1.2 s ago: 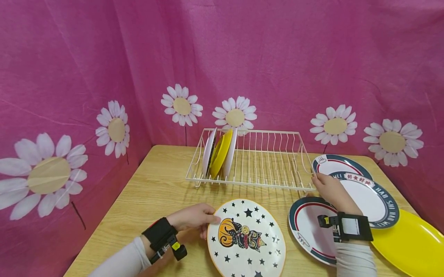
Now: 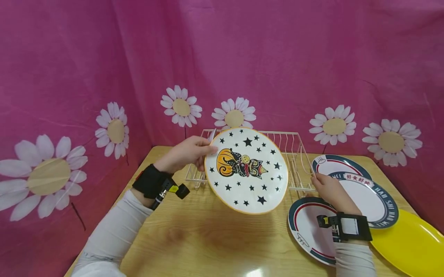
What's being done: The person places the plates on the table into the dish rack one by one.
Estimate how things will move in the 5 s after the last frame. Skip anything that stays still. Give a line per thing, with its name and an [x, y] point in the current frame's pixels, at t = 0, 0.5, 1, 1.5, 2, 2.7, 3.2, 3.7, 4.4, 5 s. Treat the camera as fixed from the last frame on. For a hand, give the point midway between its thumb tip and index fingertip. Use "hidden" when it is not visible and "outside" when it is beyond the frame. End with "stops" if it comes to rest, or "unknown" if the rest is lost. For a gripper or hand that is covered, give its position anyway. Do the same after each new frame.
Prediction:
white plate with black stars and owl-pumpkin design: [246, 171] [240, 137] [245, 129] [247, 136] [239, 150] [240, 155] stops
left hand: [221, 153] [220, 123] [231, 113] [244, 118] [252, 122] [250, 132] [251, 134] [248, 138] [248, 142] [243, 153]

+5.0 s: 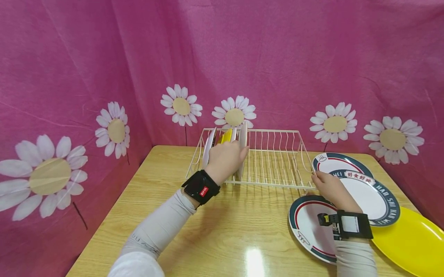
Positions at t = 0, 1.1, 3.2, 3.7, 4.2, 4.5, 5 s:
white plate with lettered blue rim: [364, 199] [364, 199] [361, 198] [365, 191] [370, 184] [373, 179] [354, 162]
left hand: [243, 152] [195, 169] [192, 173] stops
right hand: [310, 175] [310, 174] [395, 218] unknown

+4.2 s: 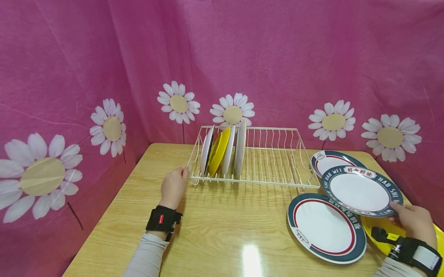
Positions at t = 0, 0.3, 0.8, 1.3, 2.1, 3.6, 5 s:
white plate with lettered blue rim: [368, 182] [371, 178] [353, 161] [330, 157] [315, 150] [275, 132] [253, 160]
left hand: [191, 172] [191, 171] [189, 170] [206, 158] [267, 141] [253, 120] [263, 127]

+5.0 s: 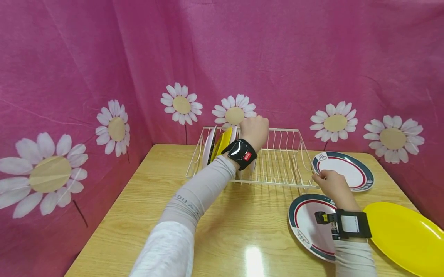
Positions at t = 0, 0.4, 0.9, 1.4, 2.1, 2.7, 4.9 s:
white plate with lettered blue rim: [254, 160] [254, 167] [255, 170] [254, 172] [261, 153] [262, 154] [255, 152]
left hand: [264, 127] [265, 132] [264, 136] [265, 137] [270, 142] [270, 144] [248, 196]

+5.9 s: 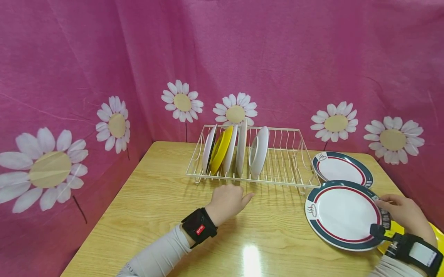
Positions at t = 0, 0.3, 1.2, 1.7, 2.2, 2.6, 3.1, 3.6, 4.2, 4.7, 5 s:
white plate with teal rim and red ring: [346, 215] [357, 206] [335, 183] [320, 168] [302, 171] [296, 167] [291, 158] [286, 140] [283, 135] [280, 150] [278, 158]
left hand: [246, 197] [246, 196] [254, 185] [267, 175] [268, 174] [265, 165] [267, 146] [270, 126] [280, 117] [289, 122] [293, 125]
right hand: [376, 197] [391, 195] unknown

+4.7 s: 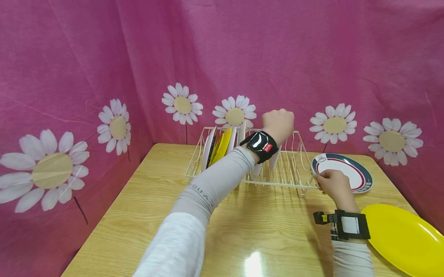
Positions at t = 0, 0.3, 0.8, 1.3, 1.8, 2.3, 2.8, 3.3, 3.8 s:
white plate with teal rim and red ring: [277, 151] [275, 159] [273, 156] [270, 157] [268, 157] [268, 157] [270, 155] [272, 145] [272, 145]
left hand: [287, 123] [291, 127] [291, 134] [284, 140] [280, 140] [282, 140] [287, 143] [289, 161] [273, 177]
right hand: [313, 177] [313, 177] [313, 176] [312, 176] [313, 176] [313, 176] [313, 176] [320, 175] [345, 178]

